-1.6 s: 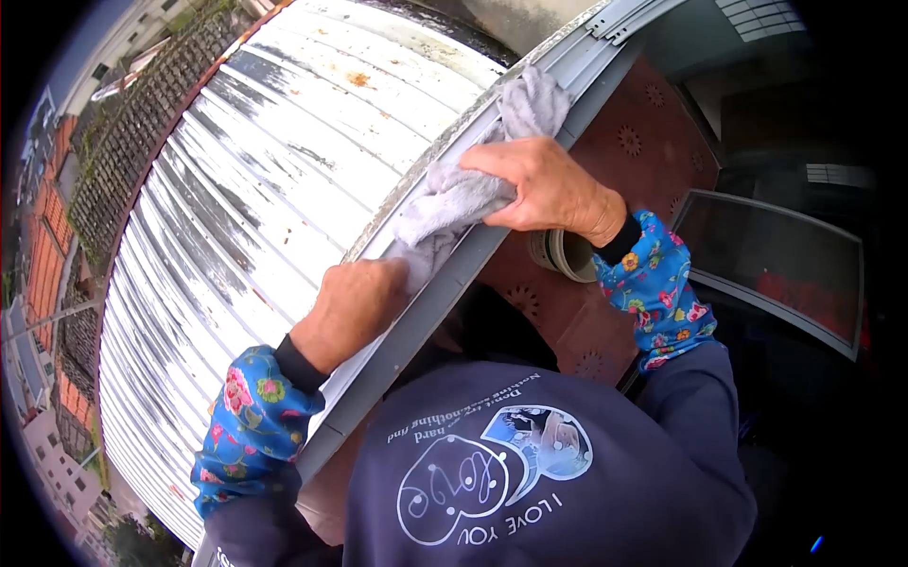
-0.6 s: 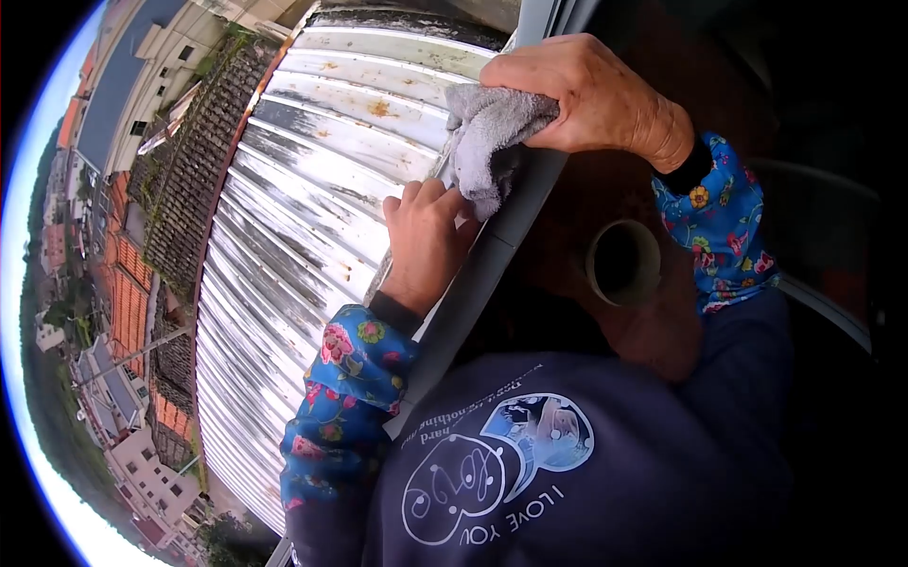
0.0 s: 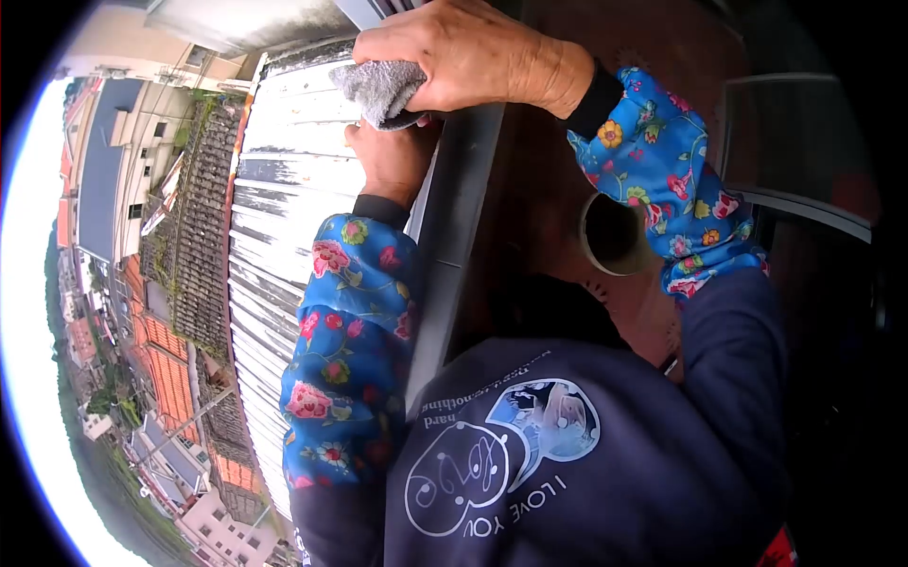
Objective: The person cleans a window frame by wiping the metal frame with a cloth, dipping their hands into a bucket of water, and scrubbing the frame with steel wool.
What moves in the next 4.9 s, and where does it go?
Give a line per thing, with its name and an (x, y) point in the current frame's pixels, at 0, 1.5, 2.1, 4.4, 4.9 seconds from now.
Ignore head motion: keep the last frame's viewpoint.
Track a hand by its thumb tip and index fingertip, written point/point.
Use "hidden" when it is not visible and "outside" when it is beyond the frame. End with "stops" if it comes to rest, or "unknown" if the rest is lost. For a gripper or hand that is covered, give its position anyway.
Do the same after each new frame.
gray cloth: (380, 91) (411, 112) (428, 90) hidden hidden
left hand: (430, 120)/(419, 97) (426, 135)/(406, 124) (375, 177)/(367, 158) unknown
right hand: (393, 87)/(374, 57) (436, 124)/(411, 82) (460, 115)/(438, 65) unknown

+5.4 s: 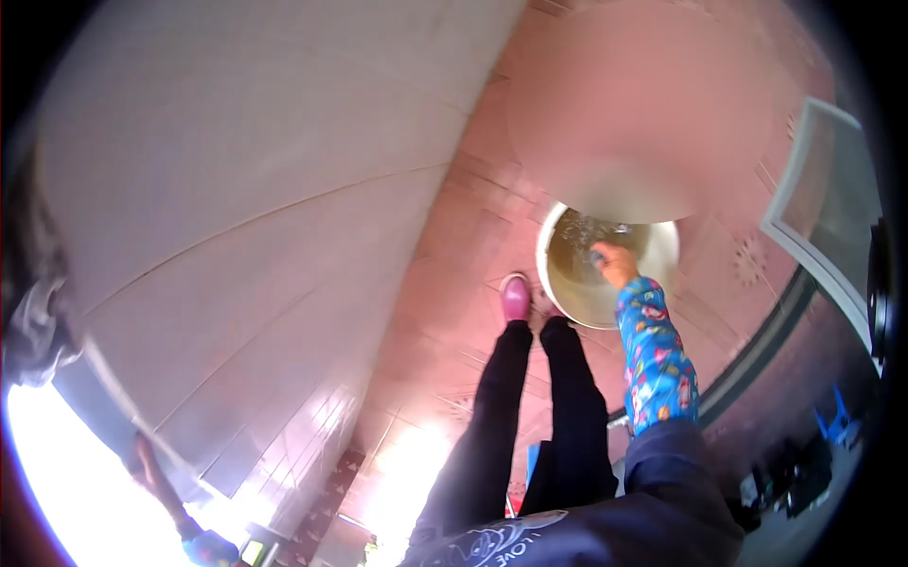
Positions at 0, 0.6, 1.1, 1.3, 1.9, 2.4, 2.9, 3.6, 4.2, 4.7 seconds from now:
steel wool scrubber: (597, 258) (625, 254) (126, 505) (152, 492) (179, 458) (180, 460) (193, 472) (207, 476) (204, 477) (227, 499)
left hand: (138, 433)/(128, 429) (172, 437)/(139, 430) (169, 488)/(136, 481) (189, 500)/(170, 499) (221, 513)/(214, 514) (212, 494)/(206, 494) (211, 503)/(206, 502) (226, 505)/(223, 504) (225, 509)/(221, 509) (229, 522)/(225, 524)
right hand: (597, 249)/(598, 232) (617, 249)/(615, 228) (135, 513)/(117, 496) (155, 495)/(144, 482) (184, 465)/(176, 451) (184, 464)/(174, 454) (195, 472)/(187, 469) (207, 475)/(199, 473) (205, 477)/(198, 475) (227, 501)/(223, 495)

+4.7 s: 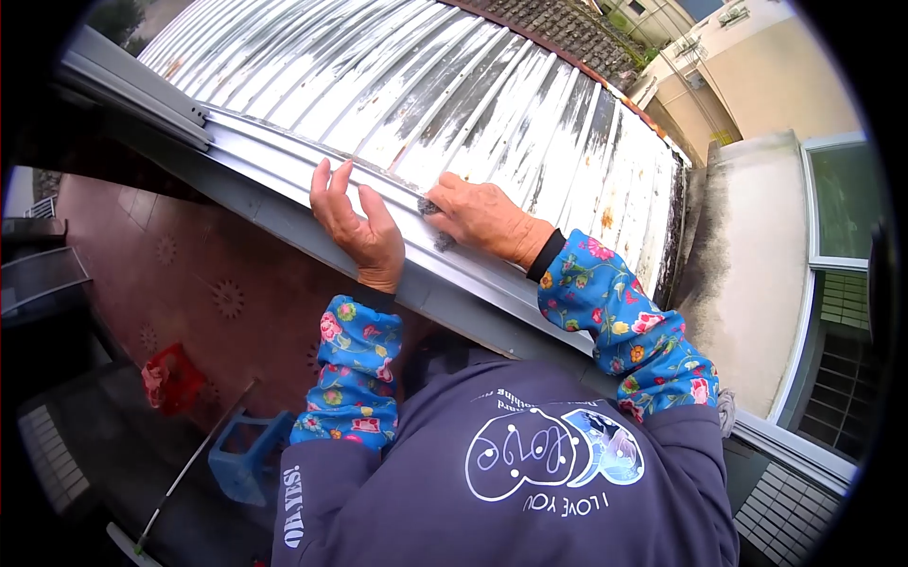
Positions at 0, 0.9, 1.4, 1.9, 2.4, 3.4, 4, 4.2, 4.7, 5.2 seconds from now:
steel wool scrubber: (433, 217) (376, 189) (583, 299) (607, 317) (638, 334) (682, 361) hidden hidden hidden (697, 380)
left hand: (363, 188)/(346, 163) (356, 193)/(319, 169) (371, 194)/(337, 172) (371, 186)/(343, 162) (371, 182)/(354, 155) (365, 182)/(356, 156) (373, 171)/(350, 147) (446, 199)/(430, 167) (465, 214)/(457, 188) (468, 213)/(463, 194)
right hand: (433, 219)/(433, 203) (383, 182)/(381, 172) (587, 298)/(585, 287) (612, 313)/(615, 307) (534, 259)/(531, 254) (679, 359)/(676, 353) (680, 365)/(677, 358) (695, 375)/(693, 368) (704, 382)/(701, 378) (702, 384)/(703, 379)

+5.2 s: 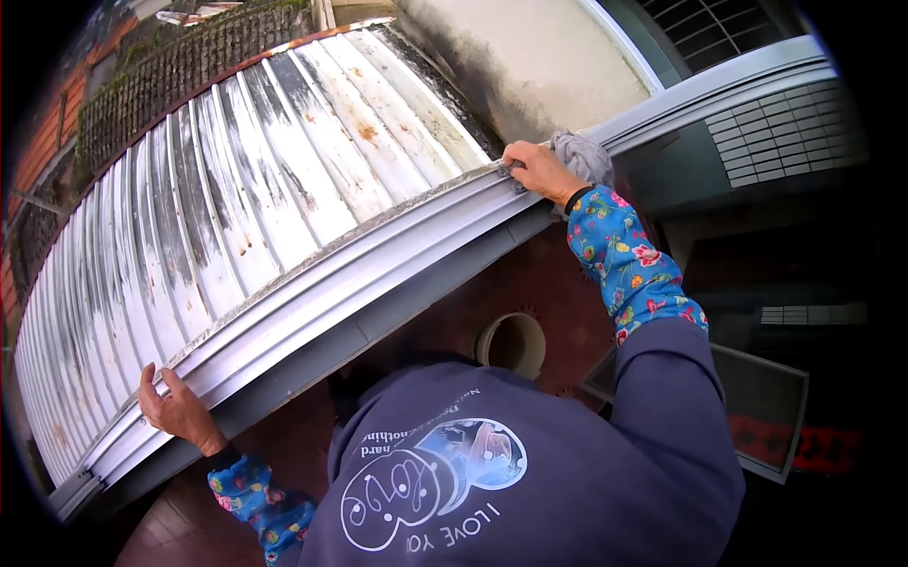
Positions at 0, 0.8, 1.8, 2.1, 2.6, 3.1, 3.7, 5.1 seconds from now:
steel wool scrubber: (508, 172) (526, 175) hidden hidden (510, 180) (423, 222) (403, 227) (271, 299)
left hand: (160, 373)/(148, 366) (158, 374)/(149, 367) (164, 368)/(149, 361) (163, 373)/(150, 368) (161, 373)/(151, 369) (157, 388)/(144, 379) (163, 392)/(142, 380) (166, 386)/(152, 371)
right hand: (518, 167)/(512, 162) (519, 164)/(517, 159) (457, 197)/(452, 193) (525, 159)/(520, 158) (518, 169)/(512, 165) (424, 213)/(421, 209) (402, 229)/(397, 224) (294, 300)/(286, 294)

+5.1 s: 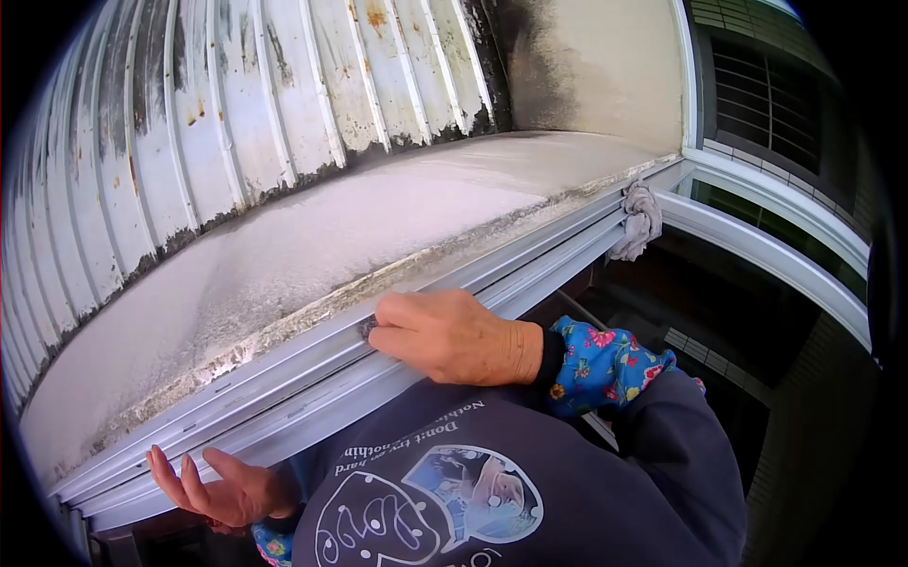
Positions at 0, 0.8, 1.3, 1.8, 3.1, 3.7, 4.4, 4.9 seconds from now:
steel wool scrubber: (367, 329) (539, 248) (611, 214) (503, 289) (288, 395) (303, 389) (185, 472) (180, 463)
left hand: (199, 457)/(181, 453) (192, 457)/(176, 454) (192, 454)/(175, 451) (198, 460)/(183, 455) (202, 495)/(163, 516) (208, 497)/(168, 508) (212, 514)/(167, 519) (210, 519)/(169, 522)
right hand: (412, 340)/(403, 333) (552, 252)/(546, 241) (614, 204)/(612, 200) (513, 298)/(496, 274) (322, 386)/(305, 382) (320, 390)/(303, 384) (196, 448)/(180, 446) (194, 453)/(180, 448)

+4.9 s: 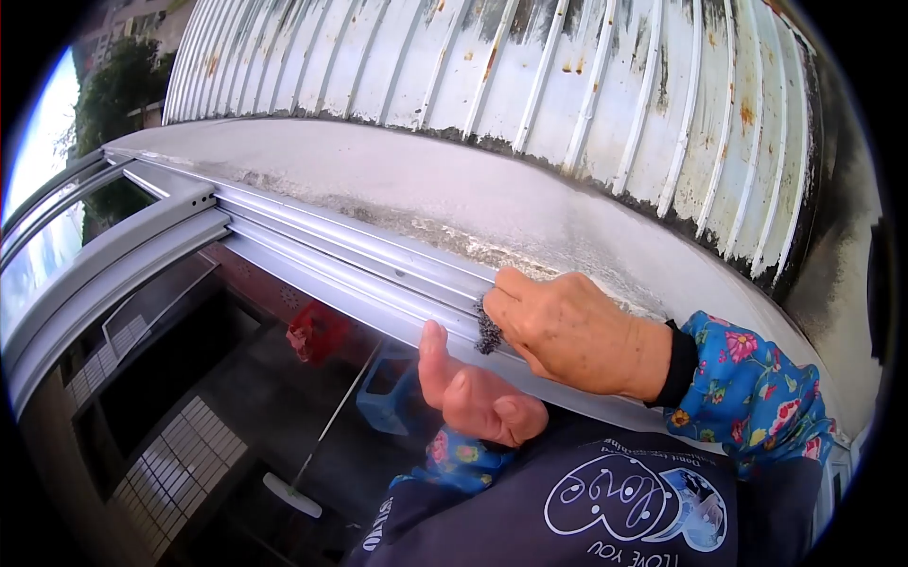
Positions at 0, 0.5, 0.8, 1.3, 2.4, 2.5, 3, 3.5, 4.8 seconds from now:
steel wool scrubber: (487, 326) (577, 363) (620, 393) (532, 348) (514, 333) (456, 302) (454, 305) (703, 408) (705, 414)
left hand: (500, 405)/(458, 371) (478, 427)/(432, 394) (478, 429)/(433, 394) (358, 344)/(328, 307) (358, 339)/(336, 308) (362, 333)/(336, 306) (358, 316)/(341, 290) (359, 311)/(341, 285) (398, 298)/(378, 280)
right hand: (514, 335)/(509, 318) (597, 381)/(589, 354) (634, 407)/(628, 382) (547, 347)/(536, 340) (528, 337)/(519, 329) (469, 305)/(464, 295) (460, 305)/(457, 290) (707, 410)/(705, 403) (704, 409)/(703, 405)

